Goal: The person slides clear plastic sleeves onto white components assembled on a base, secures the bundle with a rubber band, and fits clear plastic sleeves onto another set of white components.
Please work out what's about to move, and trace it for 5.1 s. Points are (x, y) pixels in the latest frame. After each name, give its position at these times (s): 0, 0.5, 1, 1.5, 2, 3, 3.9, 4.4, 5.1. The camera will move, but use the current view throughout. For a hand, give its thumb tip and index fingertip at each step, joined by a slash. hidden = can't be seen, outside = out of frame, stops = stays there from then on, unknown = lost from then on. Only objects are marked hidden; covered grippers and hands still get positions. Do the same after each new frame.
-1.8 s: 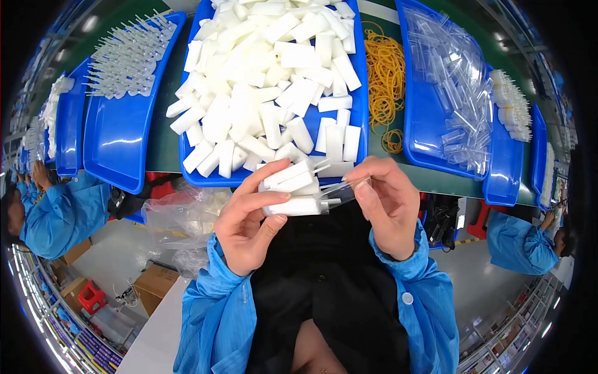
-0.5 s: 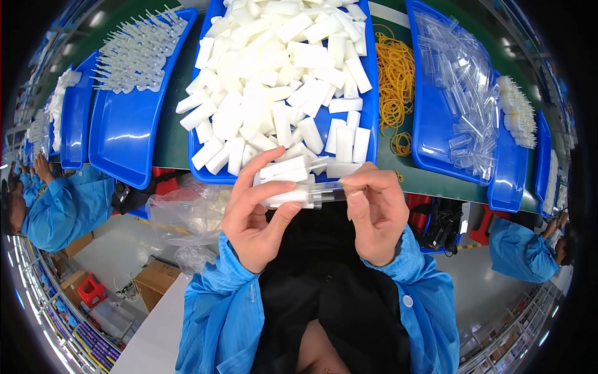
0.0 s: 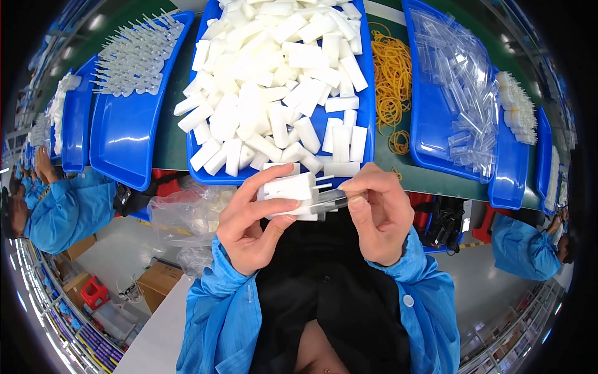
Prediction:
white foam component assembly on a base: (288, 194) (287, 197) (284, 184) (284, 183) (284, 186) (295, 196) (306, 199) (305, 193) (309, 199)
clear plastic sleeve: (334, 199) (334, 205) (326, 200) (325, 191) (331, 187) (337, 188) (330, 194) (331, 196) (334, 208)
left hand: (296, 214)/(296, 201) (304, 221)/(296, 207) (295, 204)/(289, 191) (297, 199)/(291, 185) (296, 199)/(292, 185) (295, 211)/(297, 189) (292, 222)/(293, 196) (290, 214)/(290, 188) (294, 227)/(291, 205)
right hand: (350, 199)/(347, 187) (348, 201)/(344, 187) (338, 210)/(337, 195) (349, 191)/(346, 176) (348, 190)/(342, 176) (355, 191)/(353, 176) (349, 192)/(349, 183) (345, 191)/(345, 181) (349, 213)/(353, 199)

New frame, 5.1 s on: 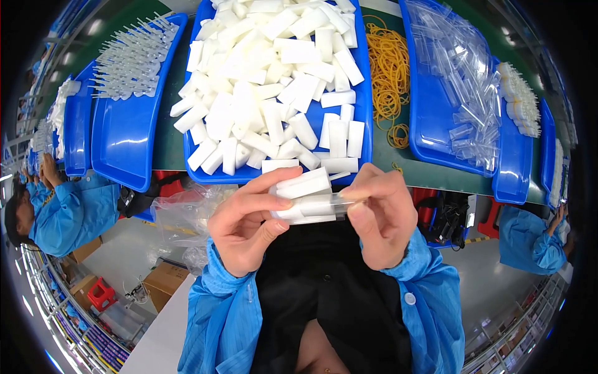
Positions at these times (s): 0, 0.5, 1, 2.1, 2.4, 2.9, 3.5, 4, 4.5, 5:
white foam component assembly on a base: (304, 196) (296, 198) (301, 207) (309, 209) (313, 202) (331, 214) (330, 219) (329, 225) (334, 237) (346, 249)
clear plastic sleeve: (329, 205) (319, 205) (312, 218) (312, 219) (319, 217) hidden hidden hidden hidden hidden
left hand: (290, 225)/(285, 203) (289, 234)/(264, 197) (293, 243)/(278, 216) (292, 237)/(287, 185) (292, 227)/(285, 175) (304, 228)/(309, 190) (292, 208)/(312, 193) (289, 195)/(320, 200) (302, 197)/(328, 208) (319, 212)/(340, 220)
right hand: (345, 210)/(348, 195) (344, 204)/(346, 184) (334, 233)/(344, 209) (336, 238)/(344, 209) (408, 224)/(407, 215) (411, 307)/(402, 267) (438, 249)/(418, 208) (438, 231)/(425, 200) (425, 314)/(418, 275) (404, 338)/(407, 314)

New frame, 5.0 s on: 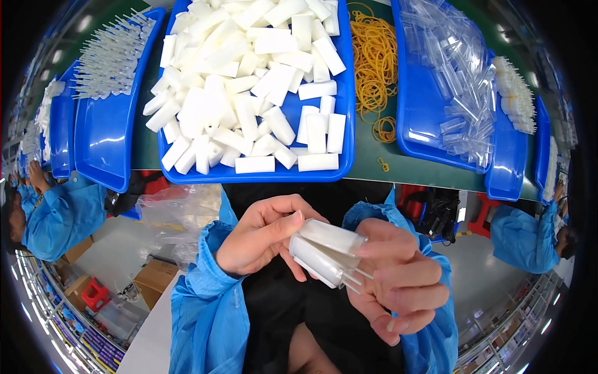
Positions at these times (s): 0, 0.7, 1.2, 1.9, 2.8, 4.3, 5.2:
white foam component assembly on a base: (325, 252) (339, 266) (341, 258) (337, 253) (342, 265) (324, 252) (308, 217)
left hand: (296, 213)/(320, 220) (313, 230)/(335, 236) (313, 229)/(333, 229) (306, 226)/(324, 221) (319, 223)/(334, 238) (289, 238)/(304, 227) (294, 244)/(294, 189)
right hand: (386, 349)/(387, 327) (377, 338)/(377, 332) (382, 337)/(381, 329) (397, 341)/(401, 329) (390, 345)/(391, 340) (353, 238)/(352, 219) (451, 111)/(459, 102)

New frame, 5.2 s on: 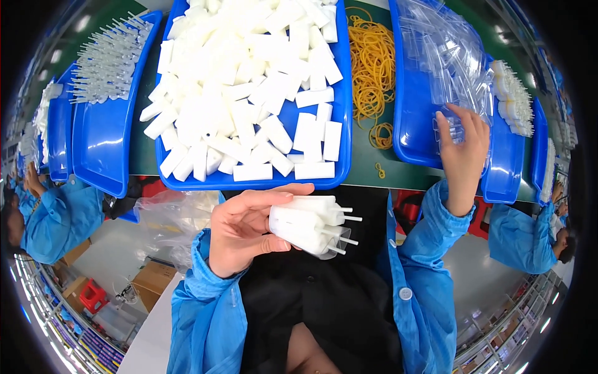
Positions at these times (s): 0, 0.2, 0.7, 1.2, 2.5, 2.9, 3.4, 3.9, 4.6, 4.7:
white foam component assembly on a base: (306, 224) (303, 228) (306, 231) (297, 206) (292, 206) (281, 194) (276, 201) (269, 199) (285, 198) (290, 202)
clear plastic sleeve: hidden hidden (466, 116) (391, 214) (362, 215) (337, 210) (316, 224) (310, 223) (332, 199) (314, 204)
left hand: (292, 250)/(292, 197) (289, 252)/(287, 203) (290, 251)/(286, 205) (288, 242)/(278, 201) (277, 229)/(279, 213) (267, 219)/(267, 204) (284, 234)/(284, 219) (289, 228)/(283, 215) (266, 222)/(263, 193) (271, 228)/(266, 192)
right hand: (450, 116)/(457, 108) (444, 115)/(450, 107) (461, 115)/(466, 108) (407, 223)/(396, 196) (372, 216)/(372, 200) (338, 216)/(351, 199) (316, 235)/(323, 222) (318, 230)/(326, 219) (337, 202)/(345, 191) (333, 204)/(339, 195)

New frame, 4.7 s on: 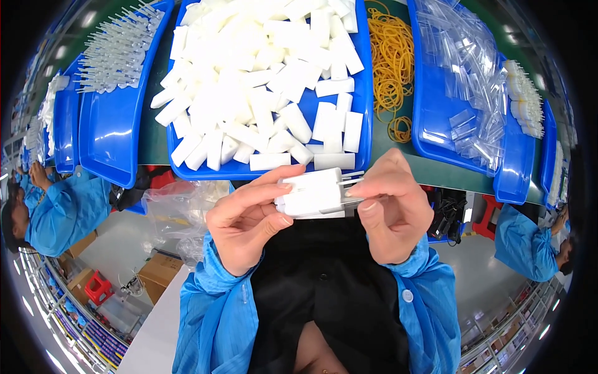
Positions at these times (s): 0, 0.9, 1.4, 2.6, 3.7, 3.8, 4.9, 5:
white foam component assembly on a base: (309, 194) (312, 214) (309, 204) (313, 196) (305, 196) (304, 196) (271, 184) (273, 183)
clear plastic sleeve: (335, 196) (318, 221) (314, 212) hidden hidden hidden hidden hidden
clear plastic sleeve: hidden hidden hidden (471, 127) (354, 201) (352, 202) (326, 202) (328, 202)
left hand: (289, 220)/(285, 183) (299, 246)/(288, 193) (298, 233)/(290, 184) (283, 215)/(284, 189) (286, 213)/(289, 202) (285, 213)/(289, 201) (293, 207)/(284, 197) (296, 210)/(293, 199)
right hand: (354, 197)/(360, 188) (345, 244)/(358, 213) (343, 233)/(353, 203) (463, 112)/(475, 117) (367, 197)/(372, 186) (365, 198)/(369, 187) (336, 213)/(339, 195) (339, 212)/(344, 195)

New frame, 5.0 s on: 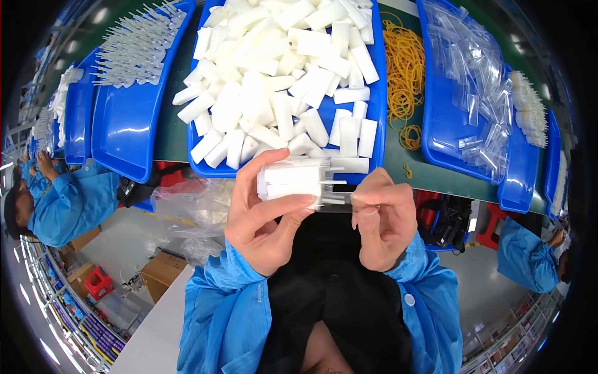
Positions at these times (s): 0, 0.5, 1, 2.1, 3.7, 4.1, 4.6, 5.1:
white foam component assembly on a base: (292, 182) (309, 192) (318, 197) (308, 194) (321, 199) (316, 192) (302, 187) (305, 197)
clear plastic sleeve: (344, 202) (363, 198) (360, 195) (313, 209) hidden hidden hidden hidden
clear plastic sleeve: hidden hidden hidden hidden (398, 192) (383, 194) (365, 198) (361, 207)
left hand: (312, 209)/(311, 199) (294, 222)/(287, 190) (301, 228)/(292, 180) (283, 217)/(277, 167) (299, 225)/(290, 191) (299, 224)/(284, 194) (295, 225)/(272, 199) (296, 231)/(291, 199)
right hand: (354, 212)/(360, 196) (371, 201)/(377, 187) (381, 200)/(381, 177) (462, 109)/(477, 108) (410, 195)/(413, 173) (397, 195)/(397, 180) (371, 202)/(377, 187) (361, 214)/(373, 194)

